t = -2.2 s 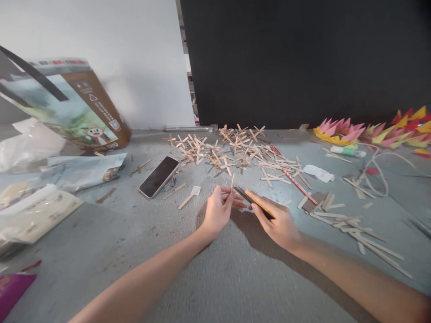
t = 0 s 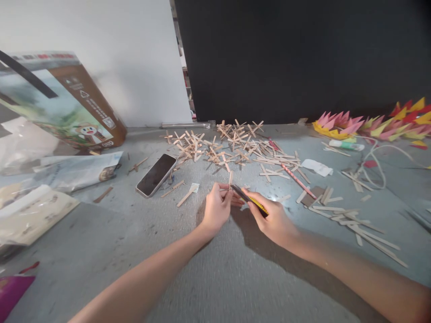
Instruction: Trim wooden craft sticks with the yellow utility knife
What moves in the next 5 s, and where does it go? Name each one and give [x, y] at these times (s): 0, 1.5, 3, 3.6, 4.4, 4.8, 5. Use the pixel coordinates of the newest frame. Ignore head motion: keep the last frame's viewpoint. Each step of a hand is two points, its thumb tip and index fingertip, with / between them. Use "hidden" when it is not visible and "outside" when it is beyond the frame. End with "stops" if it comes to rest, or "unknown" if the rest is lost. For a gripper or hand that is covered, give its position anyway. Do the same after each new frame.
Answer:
yellow utility knife: [251, 201] [258, 191] [256, 198] [253, 201] [248, 208] [250, 206] [253, 206]
left hand: [237, 188]/[231, 191] [234, 186]/[232, 192] [232, 190]/[235, 199] [229, 197]/[233, 200] [231, 187]/[232, 199] stops
right hand: [250, 205]/[241, 192] [253, 196]/[251, 184] [256, 201]/[248, 190] [252, 202]/[244, 194] [248, 201]/[241, 196] [250, 199]/[243, 193] [253, 197]/[246, 190]

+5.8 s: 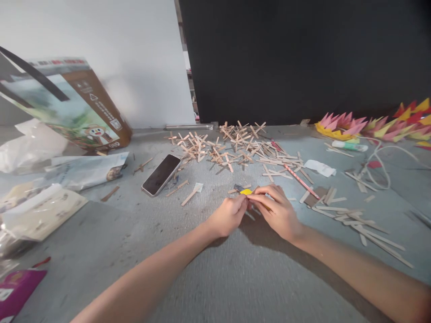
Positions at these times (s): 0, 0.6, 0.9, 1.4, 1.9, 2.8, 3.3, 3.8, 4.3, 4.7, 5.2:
wooden craft stick: [248, 198] [249, 193] [232, 182] [235, 180] [233, 181] [238, 186] [239, 188] [239, 190] [240, 192] [243, 193] [240, 189]
wooden craft stick: [292, 199] [292, 199] [285, 198] [278, 196] [274, 189] [243, 192] [245, 194] [244, 196] [246, 199] [246, 199] [243, 195]
left hand: [248, 201]/[248, 211] [247, 199]/[247, 208] [237, 188]/[240, 190] [236, 186]/[239, 189] [239, 188]/[238, 184] [242, 195]/[242, 185] [242, 197]/[244, 185] [241, 199]/[244, 187] [241, 201]/[245, 188] [241, 203]/[246, 189] [239, 198]/[243, 186]
right hand: [255, 200]/[247, 198] [254, 202]/[249, 202] [268, 196]/[263, 199] [283, 203]/[286, 202] [276, 192]/[279, 194] [250, 196]/[247, 204] [250, 199]/[250, 210] [251, 201]/[248, 209] [251, 201]/[248, 210] [250, 202]/[246, 209] [251, 201]/[244, 204]

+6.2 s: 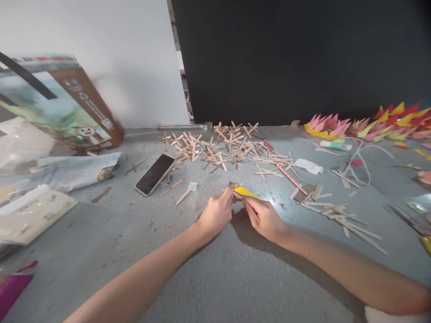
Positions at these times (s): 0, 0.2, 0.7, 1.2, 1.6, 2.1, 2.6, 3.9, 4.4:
wooden craft stick: [234, 189] [233, 189] [234, 190] [236, 190] [238, 192] [237, 191] [241, 191] [236, 198] hidden
left hand: [231, 198]/[239, 186] [232, 200]/[240, 188] [234, 198]/[240, 188] [235, 201]/[241, 188] [235, 202]/[243, 190] [235, 199]/[242, 187] [236, 204]/[246, 191] [234, 191]/[242, 189] [238, 195]/[248, 195]
right hand: [245, 204]/[235, 205] [244, 204]/[234, 203] [243, 199]/[243, 208] [245, 202]/[245, 212] [244, 202]/[244, 211] [243, 202]/[242, 211] [245, 204]/[242, 211] [242, 208]/[237, 201] [246, 217]/[239, 216]

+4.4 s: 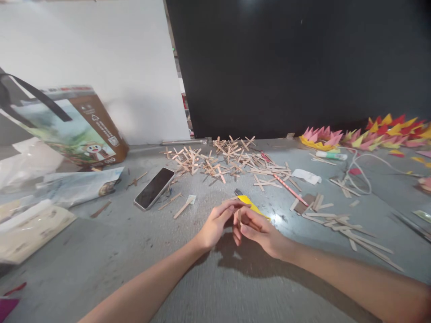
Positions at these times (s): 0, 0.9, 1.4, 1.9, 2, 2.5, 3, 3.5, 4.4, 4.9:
wooden craft stick: hidden hidden hidden hidden hidden hidden hidden [257, 237] [267, 241] [265, 236]
left hand: [236, 205]/[247, 206] [238, 207]/[246, 205] [237, 206]/[245, 204] [238, 206]/[246, 205] [238, 206]/[246, 205] [235, 205]/[244, 201] [250, 230]/[249, 234] [242, 232]/[245, 237] [243, 239]/[246, 246] [238, 233]/[240, 240]
right hand: [244, 228]/[237, 228] [242, 228]/[234, 233] [239, 228]/[232, 229] [241, 225]/[235, 231] [241, 224]/[235, 231] [240, 224]/[233, 229] [255, 210]/[258, 235] [257, 216]/[258, 244] [265, 225]/[265, 252] [261, 222]/[268, 245]

